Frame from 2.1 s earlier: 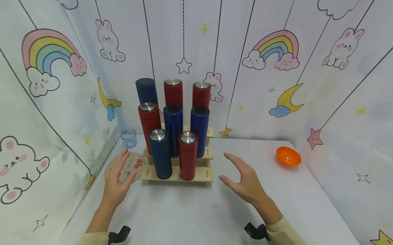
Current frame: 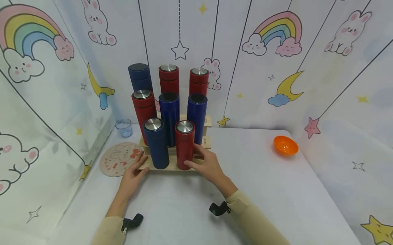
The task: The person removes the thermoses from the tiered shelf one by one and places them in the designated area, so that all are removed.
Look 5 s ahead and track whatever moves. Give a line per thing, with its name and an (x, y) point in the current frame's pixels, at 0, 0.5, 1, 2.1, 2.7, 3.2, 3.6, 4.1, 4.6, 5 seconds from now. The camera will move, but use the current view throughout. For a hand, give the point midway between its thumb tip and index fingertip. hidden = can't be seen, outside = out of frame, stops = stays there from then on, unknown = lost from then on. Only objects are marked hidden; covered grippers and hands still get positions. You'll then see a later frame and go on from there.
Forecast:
red thermos with silver lid: (185, 146) (184, 146) (184, 146) (189, 142) (215, 128) (229, 122) (233, 122) (230, 127) (228, 131) (229, 132)
right hand: (187, 154) (186, 154) (185, 153) (190, 149) (217, 137) (230, 129) (233, 128) (232, 132) (230, 135) (230, 137)

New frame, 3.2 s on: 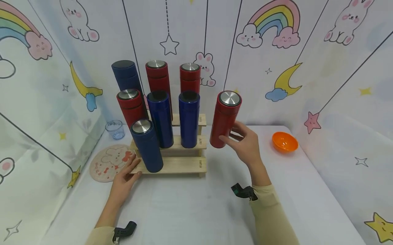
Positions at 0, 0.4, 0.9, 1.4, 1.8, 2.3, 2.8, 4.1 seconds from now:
red thermos with silver lid: (224, 120) (229, 121) (227, 125) (224, 129) stops

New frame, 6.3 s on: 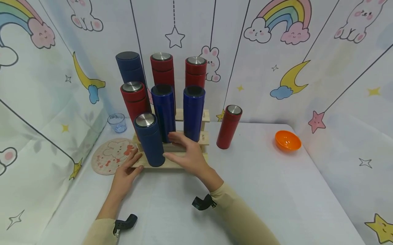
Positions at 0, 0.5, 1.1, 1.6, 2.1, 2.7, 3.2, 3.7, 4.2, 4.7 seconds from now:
matte blue thermos with silver lid: (150, 141) (150, 141) (150, 141) (150, 140) (151, 141) (156, 144) (166, 142) (178, 139) (190, 134) (204, 126)
right hand: (167, 145) (160, 146) (156, 146) (155, 145) (156, 147) (162, 149) (172, 148) (184, 145) (195, 140) (208, 134)

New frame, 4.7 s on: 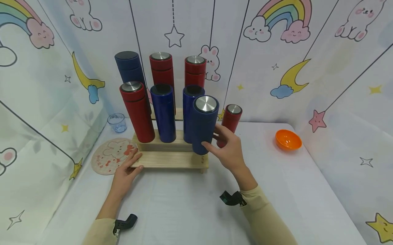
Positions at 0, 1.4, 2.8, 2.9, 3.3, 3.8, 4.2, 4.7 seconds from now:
matte blue thermos with silver lid: (204, 126) (255, 112) (254, 120) (252, 121) (249, 124) stops
right hand: (207, 134) (254, 118) (256, 125) (255, 125) (253, 128) (251, 130) stops

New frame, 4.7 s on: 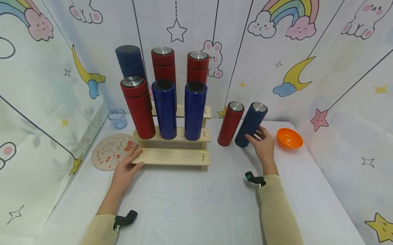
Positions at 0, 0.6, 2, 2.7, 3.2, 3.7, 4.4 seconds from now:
right hand: (253, 129) (263, 123) (247, 117) (226, 123) (217, 122) (207, 118) (198, 116)

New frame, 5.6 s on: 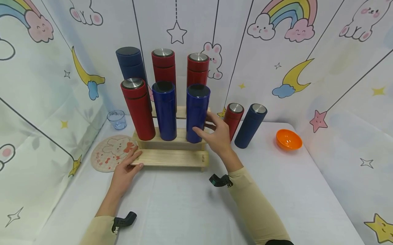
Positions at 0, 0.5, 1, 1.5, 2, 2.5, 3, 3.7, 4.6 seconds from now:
glossy blue thermos with black lid: (196, 114) (205, 113) (222, 112) (237, 113) (251, 111) (274, 106) (290, 107) (289, 111) (277, 122)
right hand: (199, 119) (207, 120) (223, 119) (238, 120) (252, 117) (273, 113) (288, 113) (289, 116) (278, 126)

